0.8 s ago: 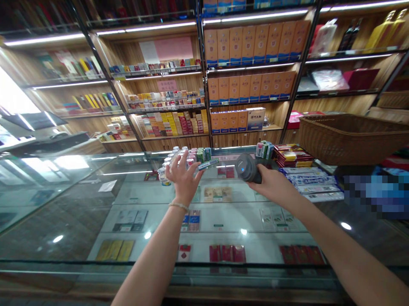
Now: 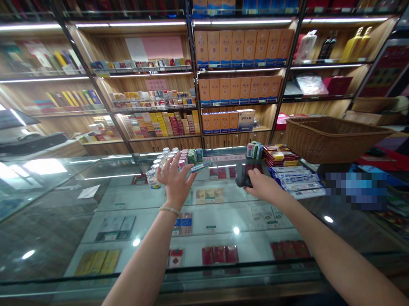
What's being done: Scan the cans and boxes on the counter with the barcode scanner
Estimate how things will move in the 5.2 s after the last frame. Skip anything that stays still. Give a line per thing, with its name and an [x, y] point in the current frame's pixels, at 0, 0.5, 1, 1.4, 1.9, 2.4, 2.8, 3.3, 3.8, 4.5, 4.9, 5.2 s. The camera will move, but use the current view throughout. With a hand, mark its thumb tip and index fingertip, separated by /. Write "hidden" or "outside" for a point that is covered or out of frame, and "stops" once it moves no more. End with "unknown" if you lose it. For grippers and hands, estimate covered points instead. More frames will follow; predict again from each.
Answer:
dark gray barcode scanner: [247, 178] [248, 181] [230, 180] stops
small blue-green mint tin: [197, 167] [199, 168] [200, 169] [205, 171] [222, 181] [221, 180] [222, 180] [223, 183] [224, 185] [223, 187] [219, 183] [209, 176]
left hand: [196, 171]/[192, 167] [198, 171]/[193, 168] [198, 172]/[195, 168] [203, 174]/[200, 169] [219, 184]/[216, 179] [224, 185]/[220, 177] [220, 183]/[217, 179] [221, 186]/[219, 182] [222, 187]/[220, 184] [220, 189]/[219, 185] [216, 189]/[213, 180] [205, 184]/[197, 166]
right hand: [247, 186]/[249, 179] [246, 190]/[251, 181] [241, 191]/[251, 175] [238, 175]/[244, 163] [228, 182]/[228, 178] [226, 186]/[224, 182] [226, 188]/[225, 184] [228, 182]/[227, 179] [227, 183]/[226, 182] [226, 184]/[226, 181] [222, 179]/[222, 178] [211, 172]/[211, 171]

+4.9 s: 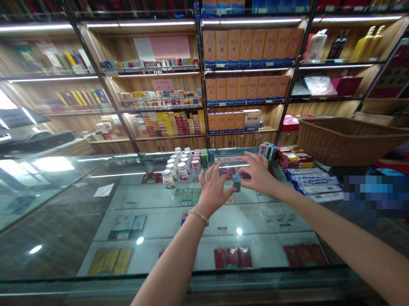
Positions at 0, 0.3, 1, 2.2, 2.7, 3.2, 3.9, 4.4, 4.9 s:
small blue-green mint tin: [236, 183] [224, 175] [214, 164] [212, 158] [211, 157] stops
left hand: [233, 188]/[229, 179] [220, 183]/[213, 166] [219, 185]/[210, 171] [219, 184]/[210, 173] [219, 185]/[211, 175] [219, 185]/[211, 175] stops
right hand: [239, 179]/[240, 178] [227, 171]/[227, 170] [217, 160]/[216, 159] [215, 164]/[213, 154] [215, 163]/[213, 153] [215, 162]/[212, 153] [215, 163]/[213, 148] [216, 158]/[217, 143] [236, 160]/[236, 148]

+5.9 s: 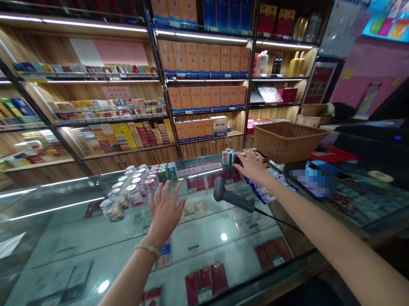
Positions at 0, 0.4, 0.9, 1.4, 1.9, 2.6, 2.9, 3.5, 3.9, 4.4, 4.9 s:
small blue-green mint tin: hidden hidden [233, 158] [232, 159] [224, 163] [203, 198] [203, 201] [203, 199] [201, 198] [201, 196] [203, 199]
left hand: [181, 198]/[178, 186] [182, 198]/[179, 186] [182, 198]/[179, 187] [183, 198]/[179, 187] [187, 200]/[182, 187] [183, 196]/[181, 187] [188, 198]/[187, 188] [200, 201]/[199, 194] [198, 200]/[196, 196] [194, 196]/[191, 195] [193, 206]/[194, 197]
right hand: [236, 164]/[237, 154] [235, 161]/[237, 151] [236, 161]/[234, 152] [236, 161]/[235, 157] [225, 163]/[225, 158] [205, 198]/[206, 192] [205, 200]/[205, 194] [208, 202]/[209, 199] [207, 201]/[206, 198] [206, 203]/[208, 196] [211, 201]/[209, 195]

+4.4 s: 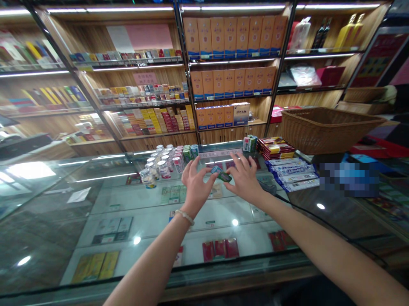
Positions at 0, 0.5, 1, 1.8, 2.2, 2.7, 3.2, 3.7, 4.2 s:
dark gray barcode scanner: [248, 177] [248, 177] [248, 177] [248, 177] [248, 177] [248, 177] [247, 177] [244, 173] [233, 167]
small blue-green mint tin: [221, 174] [222, 177] [221, 177] [221, 177] [214, 175] [213, 175] [213, 176] [211, 174] [204, 168]
left hand: [214, 173]/[212, 172] [213, 182]/[214, 173] [214, 181]/[213, 177] [215, 184]/[213, 177] [212, 180]/[210, 176] [211, 179]/[210, 176] [212, 180]/[211, 176] [209, 178]/[208, 174] [199, 174]/[198, 169]
right hand: [225, 181]/[227, 175] [230, 180]/[228, 174] [231, 180]/[228, 173] [230, 178]/[229, 176] [231, 180]/[234, 149] [242, 189]/[249, 163] [245, 185]/[248, 173] [244, 182]/[245, 172] [230, 178]/[231, 172]

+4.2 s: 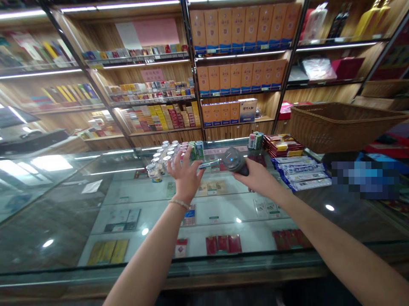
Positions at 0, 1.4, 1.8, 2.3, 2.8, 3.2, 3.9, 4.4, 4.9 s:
dark gray barcode scanner: [237, 163] [226, 175] [227, 175] [239, 166] [246, 166] [247, 171] [248, 171] [266, 183] [266, 183]
small blue-green mint tin: [208, 164] [203, 164] [204, 164] [204, 164] [204, 165] [204, 165] [204, 165] [205, 166] [219, 169]
left hand: [202, 169]/[202, 165] [199, 168]/[198, 165] [199, 168]/[198, 165] [200, 168]/[199, 165] [201, 169]/[200, 165] [202, 169]/[201, 165] [202, 168]/[202, 165] [204, 169]/[203, 165] [211, 173]/[211, 168]
right hand: [234, 174]/[235, 168] [227, 190]/[225, 183] [227, 188]/[225, 176] [239, 176]/[242, 165] [245, 175]/[248, 166] [246, 179]/[248, 170] [244, 179]/[249, 163] [240, 176]/[250, 155] [232, 174]/[231, 165]

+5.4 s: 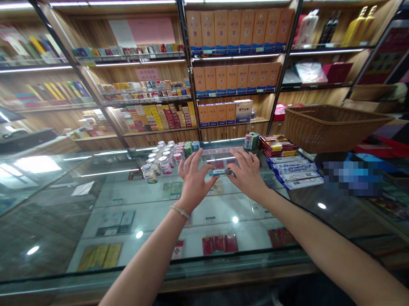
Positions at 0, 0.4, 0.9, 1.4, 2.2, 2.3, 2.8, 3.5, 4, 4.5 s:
small blue-green mint tin: [219, 172] [217, 174] [215, 176] [216, 175] [217, 178] [217, 178] [217, 177] [209, 170] [197, 159] [195, 156]
left hand: [215, 175]/[213, 170] [220, 178]/[217, 173] [217, 179]/[215, 174] [217, 177]/[215, 173] [215, 180]/[212, 174] [214, 180]/[212, 177] [213, 180]/[213, 177] [203, 175]/[202, 171] [197, 179]/[193, 165] [199, 180]/[195, 167]
right hand: [230, 174]/[229, 170] [224, 182]/[223, 177] [230, 174]/[221, 172] [230, 174]/[221, 173] [227, 174]/[221, 172] [226, 175]/[221, 171] [220, 174]/[221, 170] [210, 167]/[212, 163] [198, 158]/[199, 156] [197, 154]/[197, 151]

